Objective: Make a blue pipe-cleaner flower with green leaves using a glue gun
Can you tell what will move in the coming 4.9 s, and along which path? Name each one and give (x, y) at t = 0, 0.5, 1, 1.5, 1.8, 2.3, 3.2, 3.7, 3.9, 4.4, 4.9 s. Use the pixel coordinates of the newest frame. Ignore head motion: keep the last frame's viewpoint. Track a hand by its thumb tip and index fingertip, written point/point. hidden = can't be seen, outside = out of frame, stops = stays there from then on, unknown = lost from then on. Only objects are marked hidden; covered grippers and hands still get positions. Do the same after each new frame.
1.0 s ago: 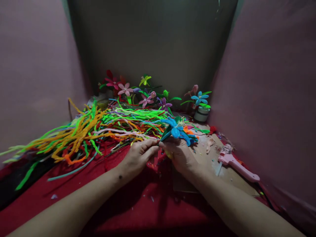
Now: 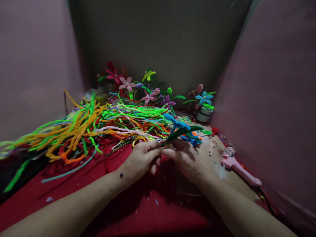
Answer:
blue pipe-cleaner flower with green leaf: (175, 132) (178, 130) (181, 133) (183, 124) (183, 124) (178, 125) (180, 127) (180, 127) (179, 125) (180, 129) (179, 124)
left hand: (165, 149)/(165, 157) (170, 154)/(171, 160) (168, 151)/(168, 157) (173, 141)/(172, 150) (172, 141)/(172, 148) (169, 143)/(167, 152) (168, 145)/(168, 152) (168, 145)/(169, 153) (170, 144)/(166, 153) (169, 147)/(168, 152) (167, 141)/(167, 149)
right hand: (166, 150)/(165, 147) (170, 148)/(168, 146) (170, 148)/(171, 151) unknown

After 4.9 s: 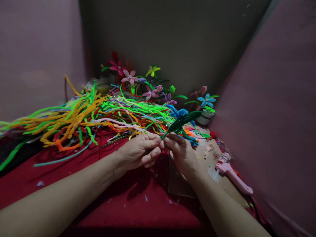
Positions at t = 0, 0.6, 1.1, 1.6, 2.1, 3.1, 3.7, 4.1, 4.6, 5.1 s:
left hand: (163, 140)/(163, 148) (164, 146)/(163, 148) (164, 142)/(162, 152) (165, 145)/(163, 154) (163, 144)/(162, 151) (164, 142)/(164, 151) (161, 144)/(164, 150) (164, 144)/(166, 150) (164, 143)/(163, 151) (162, 148)/(166, 149)

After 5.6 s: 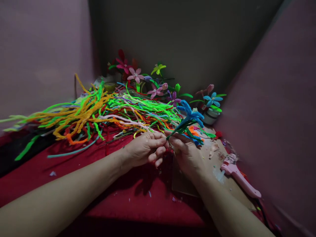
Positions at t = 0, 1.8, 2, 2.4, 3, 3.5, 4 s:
right hand: (169, 140)/(165, 132) (170, 139)/(171, 142) unknown

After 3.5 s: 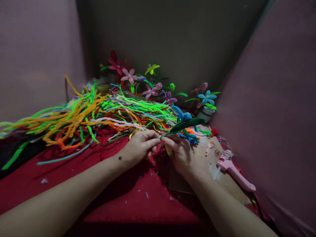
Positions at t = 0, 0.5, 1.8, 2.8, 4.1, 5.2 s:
blue pipe-cleaner flower with green leaf: (180, 125) (180, 125) (178, 121) (177, 119) (180, 118) (180, 120)
right hand: (163, 140)/(161, 140) (164, 139)/(164, 141) (164, 141)/(161, 142) (164, 138)/(164, 146) (165, 139)/(163, 144) (165, 138)/(166, 140)

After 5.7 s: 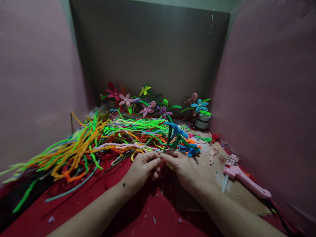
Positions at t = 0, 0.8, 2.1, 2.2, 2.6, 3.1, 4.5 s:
left hand: (163, 160)/(161, 166) (163, 161)/(163, 165) (162, 159)/(164, 166) (162, 160)/(164, 166) (164, 162)/(166, 162) (163, 160)/(164, 166) (162, 157)/(163, 164)

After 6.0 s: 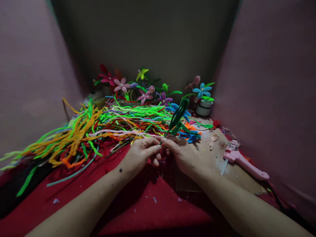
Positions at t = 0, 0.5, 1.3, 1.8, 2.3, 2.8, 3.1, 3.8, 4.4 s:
blue pipe-cleaner flower with green leaf: (176, 119) (176, 122) (167, 122) (157, 121) (160, 129) (161, 132) (159, 133) stops
scissors with red and yellow handles: (128, 142) (128, 142) (128, 142) (128, 142) (128, 142) (140, 147) (138, 151) (139, 189) (148, 191)
small roll of floral tape: hidden (166, 152) hidden hidden (178, 158) stops
left hand: (164, 147)/(162, 153) (160, 142)/(160, 151) (163, 145)/(162, 144) (159, 142)/(156, 150) (163, 139)/(161, 148) (141, 145)/(144, 144) (122, 158)/(122, 161) (143, 225)/(140, 231) (146, 226)/(157, 228)
right hand: (161, 139)/(163, 151) (161, 142)/(155, 147) (156, 151)/(155, 154) (158, 154)/(157, 162) (168, 153)/(166, 159) (166, 154)/(169, 159) (167, 155)/(168, 159) (166, 152)/(166, 161) (166, 152)/(167, 163)

